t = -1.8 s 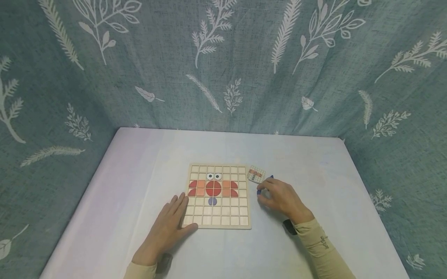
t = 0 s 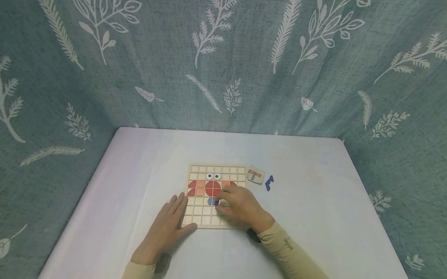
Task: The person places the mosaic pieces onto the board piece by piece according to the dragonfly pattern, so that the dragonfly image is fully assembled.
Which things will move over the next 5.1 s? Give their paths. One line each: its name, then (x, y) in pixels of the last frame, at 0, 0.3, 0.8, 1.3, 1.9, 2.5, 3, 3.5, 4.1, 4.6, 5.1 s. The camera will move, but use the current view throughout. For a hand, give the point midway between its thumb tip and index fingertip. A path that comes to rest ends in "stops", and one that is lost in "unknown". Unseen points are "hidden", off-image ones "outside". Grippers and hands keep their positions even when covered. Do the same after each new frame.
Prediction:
blue semicircle mosaic piece: (217, 203) (210, 208) stops
right hand: (210, 203) (205, 208) (202, 210) (202, 210) (204, 211) (222, 203) (253, 188) (264, 185) (260, 182) stops

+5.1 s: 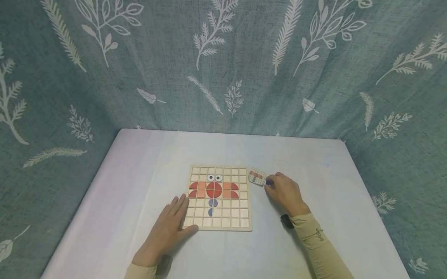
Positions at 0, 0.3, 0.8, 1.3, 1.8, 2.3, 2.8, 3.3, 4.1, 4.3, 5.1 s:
blue semicircle mosaic piece: (268, 183) (268, 183) (266, 182) (251, 187) (235, 197) (225, 202) (223, 205) (221, 207) (217, 211) stops
right hand: (260, 183) (261, 183) (258, 181) (245, 186) (228, 196) (219, 201) (216, 204) (214, 206) (210, 210) (209, 210) (222, 193)

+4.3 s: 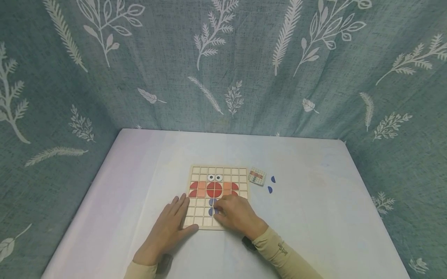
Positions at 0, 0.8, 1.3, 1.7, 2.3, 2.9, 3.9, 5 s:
blue semicircle mosaic piece: (273, 179) (273, 179) (273, 179) (273, 179) (273, 181) (281, 185) (248, 197) (211, 223)
right hand: (209, 210) (223, 193) (254, 180) (265, 178) (267, 180) (274, 185) (242, 197) (206, 221)

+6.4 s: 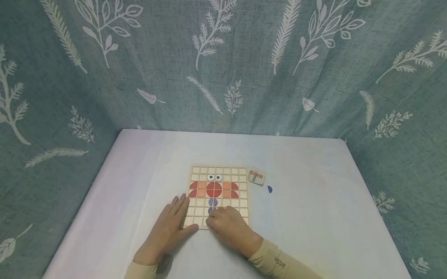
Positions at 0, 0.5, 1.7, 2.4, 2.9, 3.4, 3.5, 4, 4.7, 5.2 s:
blue semicircle mosaic piece: (270, 189) (270, 189) (270, 189) (270, 189) (270, 191) (271, 192) (269, 193) (248, 203) (222, 219) (217, 222)
right hand: (205, 222) (206, 223) (252, 199) (264, 189) (263, 191) (262, 193) (261, 193) (242, 202) (216, 217) (212, 221)

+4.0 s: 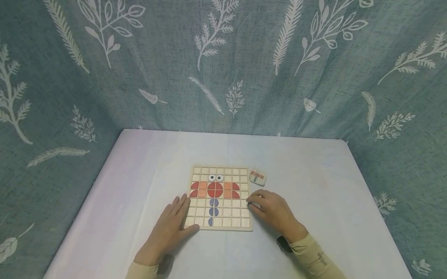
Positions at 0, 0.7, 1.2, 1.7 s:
blue semicircle mosaic piece: (249, 203) (223, 219) (219, 222) (216, 222)
right hand: (243, 203) (217, 218) (213, 221) (212, 220)

